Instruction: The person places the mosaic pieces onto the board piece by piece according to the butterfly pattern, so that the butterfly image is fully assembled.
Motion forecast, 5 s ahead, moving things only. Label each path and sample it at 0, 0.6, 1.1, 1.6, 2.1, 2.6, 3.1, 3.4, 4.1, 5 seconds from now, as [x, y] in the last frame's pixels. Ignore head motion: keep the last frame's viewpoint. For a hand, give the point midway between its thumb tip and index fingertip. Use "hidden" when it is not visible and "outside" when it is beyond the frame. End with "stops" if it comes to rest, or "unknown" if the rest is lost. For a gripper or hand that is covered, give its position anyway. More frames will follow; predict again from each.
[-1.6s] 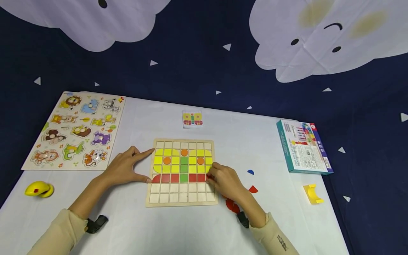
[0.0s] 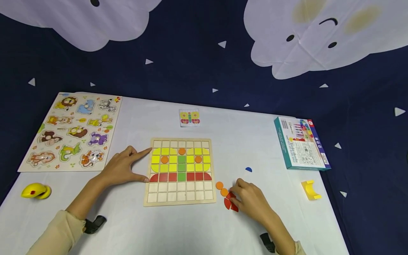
red quarter-circle mosaic piece: [230, 196] [231, 196] [231, 196] [219, 191] [181, 190] [157, 189] [151, 186] stops
right hand: [231, 197] [233, 199] [235, 200] [222, 195] [186, 192] [163, 189] [156, 187] [154, 187] [158, 185] [220, 188]

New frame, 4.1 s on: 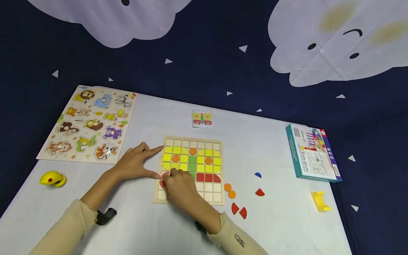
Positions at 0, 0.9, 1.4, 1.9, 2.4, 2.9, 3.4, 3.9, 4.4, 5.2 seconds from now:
orange round mosaic piece: [232, 194] [232, 193] [232, 193] [227, 191] [198, 188] [176, 187] [172, 186] stops
right hand: [169, 183] [229, 191] [234, 196] [229, 195] [202, 192] [179, 189] [173, 185] [178, 186] [218, 197] [246, 216]

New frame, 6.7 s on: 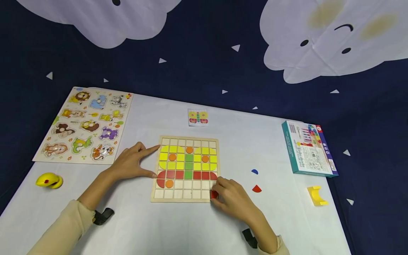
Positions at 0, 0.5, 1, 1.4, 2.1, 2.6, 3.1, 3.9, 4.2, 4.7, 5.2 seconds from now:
red quarter-circle mosaic piece: [214, 194] [190, 187] [177, 184] stops
right hand: [214, 197] [191, 190] [177, 184] [176, 184] [184, 183] [218, 178] [243, 175] [256, 174] [254, 175] [254, 175] [253, 179]

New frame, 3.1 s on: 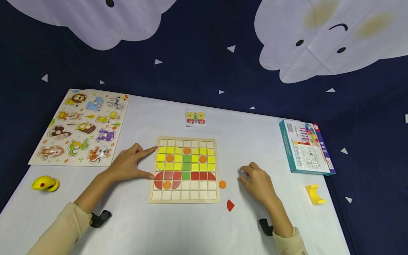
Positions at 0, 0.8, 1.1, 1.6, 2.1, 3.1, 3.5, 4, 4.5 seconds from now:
blue semicircle mosaic piece: [252, 171] [251, 172] [248, 173] [250, 173] [250, 176] [201, 184] [187, 185] stops
right hand: [240, 175] [254, 174] [252, 175] [252, 175] [251, 178] [203, 186] [190, 186] stops

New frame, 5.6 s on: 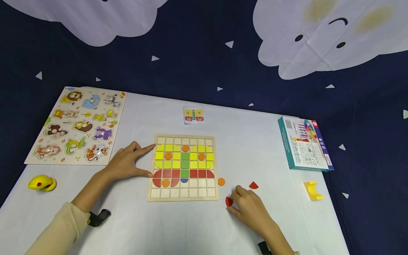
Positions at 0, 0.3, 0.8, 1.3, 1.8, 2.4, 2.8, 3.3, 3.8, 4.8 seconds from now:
red quarter-circle mosaic piece: [229, 201] [228, 201] [217, 193] [201, 182] [194, 182] stops
orange round mosaic piece: [221, 181] [221, 181] [221, 181] hidden hidden hidden [221, 182] [221, 181] [222, 181] [203, 183]
right hand: [231, 206] [230, 205] [221, 196] [204, 185] [196, 184] [204, 184] [224, 186] [222, 183] [223, 184] [205, 184]

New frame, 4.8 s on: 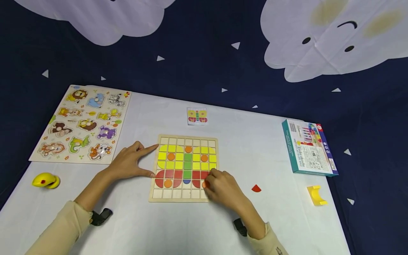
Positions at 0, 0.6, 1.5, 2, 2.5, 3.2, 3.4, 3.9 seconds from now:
red quarter-circle mosaic piece: [256, 188] [256, 188] [257, 188] [257, 188] [254, 188] [220, 186] [215, 185] [212, 184]
right hand: [208, 186] [206, 185] [253, 187] [256, 190] [253, 190] [219, 189] [214, 187] [211, 186]

